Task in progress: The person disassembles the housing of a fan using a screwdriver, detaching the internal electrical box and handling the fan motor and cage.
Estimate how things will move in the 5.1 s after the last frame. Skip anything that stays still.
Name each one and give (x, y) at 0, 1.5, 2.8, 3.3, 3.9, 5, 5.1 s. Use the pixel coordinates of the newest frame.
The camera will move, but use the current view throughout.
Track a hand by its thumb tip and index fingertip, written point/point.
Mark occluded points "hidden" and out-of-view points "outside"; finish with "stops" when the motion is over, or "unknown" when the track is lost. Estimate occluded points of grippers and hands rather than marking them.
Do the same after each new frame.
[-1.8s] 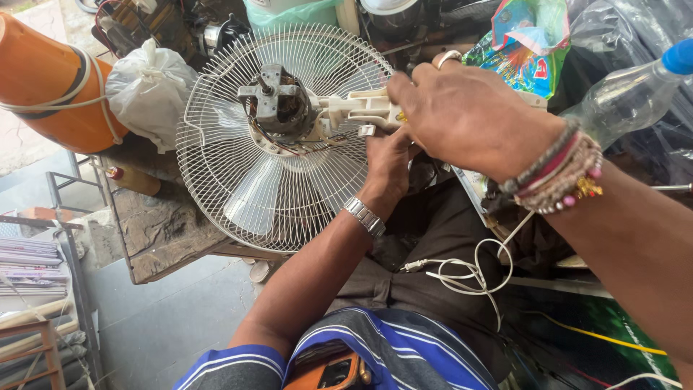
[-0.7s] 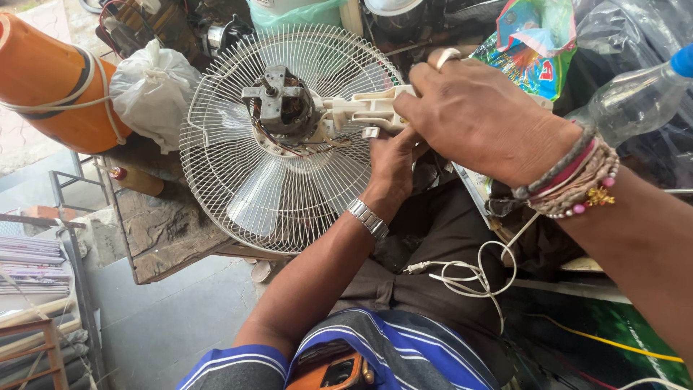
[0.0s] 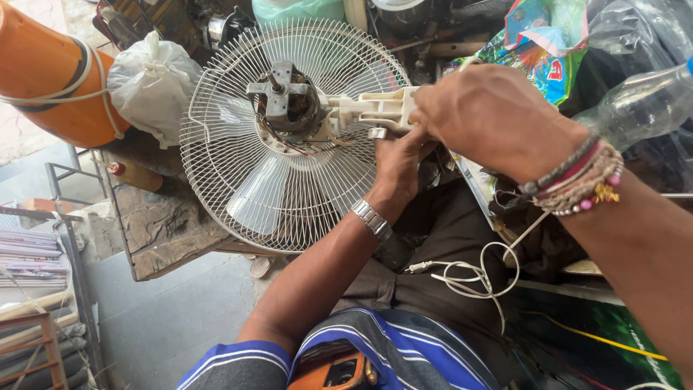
right hand: (425, 113)/(439, 111) (437, 121)/(432, 106) (437, 116)/(437, 104) (434, 115)/(437, 105) (427, 112)/(448, 111) (438, 120)/(440, 115) (424, 109)/(448, 114)

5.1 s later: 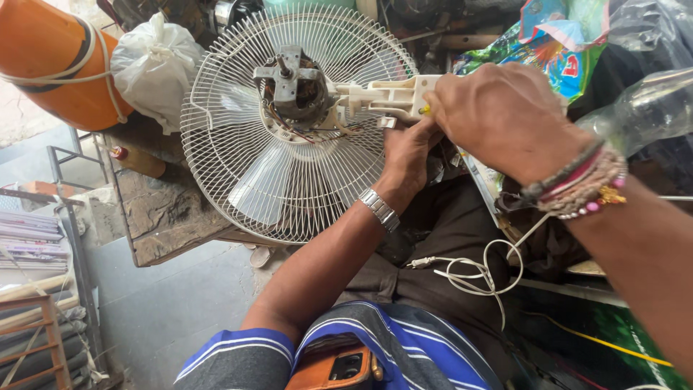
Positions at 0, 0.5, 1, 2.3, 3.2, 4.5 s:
yellow screwdriver: (427, 109) (432, 108) (438, 106) (427, 111) (550, 63) (526, 158)
left hand: (440, 111)/(431, 98) (446, 113)/(434, 101) (448, 115)/(438, 101) (439, 116)/(428, 100) (450, 108)/(436, 99) (160, 142)/(81, 153)
right hand: (436, 99)/(460, 106) (454, 108)/(446, 100) (443, 115)/(460, 90) (430, 108)/(457, 107) (523, 68)/(552, 47) (563, 91)/(534, 106)

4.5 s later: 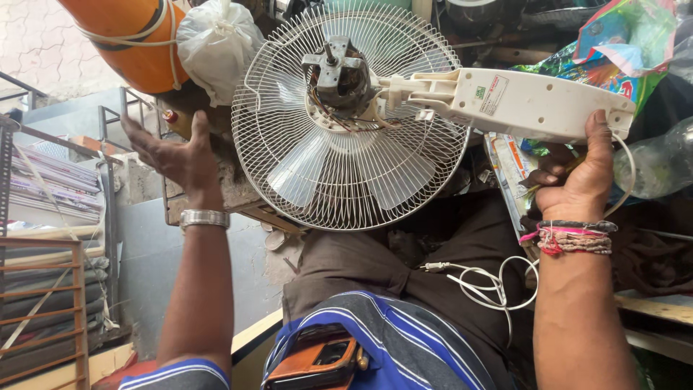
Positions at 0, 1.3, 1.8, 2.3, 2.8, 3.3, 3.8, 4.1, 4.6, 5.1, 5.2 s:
white wall fan with wire cage: (360, 103) (354, 106) (345, 92) (353, 106) (357, 108) (362, 106) (329, 139) (329, 143) (367, 148) stops
yellow screwdriver: (554, 177) (563, 175) (559, 178) (564, 178) (564, 177) (566, 177) (535, 147) (531, 153) (546, 147) (609, 43) (566, 42)
small oil bottle with red cap: (180, 124) hidden (482, 61) hidden hidden hidden (470, 133) (470, 133) hidden hidden hidden
right hand: (604, 113)/(571, 125) (599, 122)/(570, 133) (593, 126)/(567, 132) (596, 130)/(571, 136) (599, 127)/(565, 135) (600, 125)/(568, 131) (553, 92)/(531, 108) (551, 82)/(533, 99) (556, 111)/(534, 117) (584, 36)/(630, 1) (562, 32)/(588, 5)

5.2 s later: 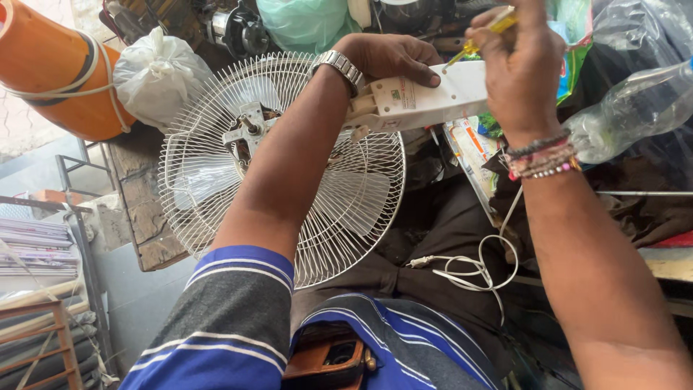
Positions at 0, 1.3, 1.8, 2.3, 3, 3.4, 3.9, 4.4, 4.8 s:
yellow screwdriver: (487, 32) (477, 30) (487, 73) (496, 81) (488, 75) (492, 73) (490, 75) stops
left hand: (437, 83)/(440, 76) (439, 74)/(442, 74) (446, 112)/(456, 100) (443, 120)/(455, 113) (446, 118)/(461, 109) (444, 117)/(462, 109) (444, 119)/(460, 114) stops
right hand: (482, 24)/outside (464, 35)/outside (480, 82)/(473, 39) (478, 95)/(476, 57) (474, 87)/(482, 39) (472, 80)/(477, 34) (467, 80)/(474, 38) (467, 78)/(478, 44) (466, 81)/(479, 48)

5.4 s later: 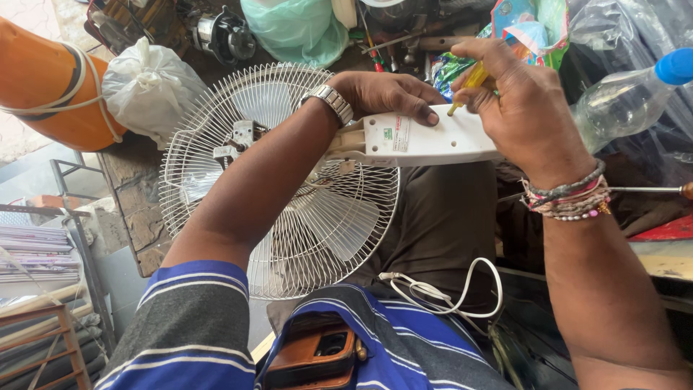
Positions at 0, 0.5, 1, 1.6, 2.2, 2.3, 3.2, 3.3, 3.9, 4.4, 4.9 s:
white wall fan with wire cage: (314, 175) (314, 176) (312, 174) (290, 163) (294, 160) (287, 158) stops
yellow screwdriver: (472, 81) (477, 81) (465, 87) (494, 2) (459, 5) outside outside outside outside stops
left hand: (434, 122)/(448, 117) (433, 124)/(447, 117) (432, 123)/(447, 115) (396, 64)/(397, 68) (376, 10)/(375, 21) (375, 17)/(372, 26) (351, 13)/(356, 27) (351, 12)/(360, 24) (352, 16)/(365, 23) stops
right hand: (462, 89)/(454, 48) (461, 88)/(461, 55) (461, 88)/(466, 77) (489, 11)/outside outside outside outside outside outside outside outside

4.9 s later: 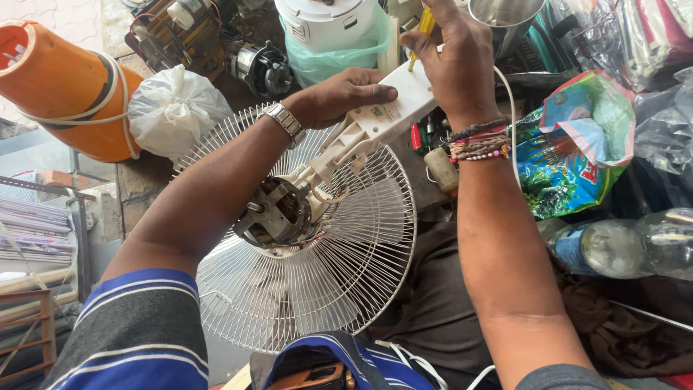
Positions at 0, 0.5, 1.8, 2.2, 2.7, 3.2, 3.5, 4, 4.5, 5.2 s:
right hand: (403, 33)/outside (409, 43)/(420, 7) (408, 38)/(413, 6) (409, 44)/(419, 10) (405, 41)/(413, 16) (402, 32)/(411, 19) (415, 33)/(414, 21) (414, 35)/(414, 34) (406, 36)/(410, 32) (411, 45)/(418, 34)

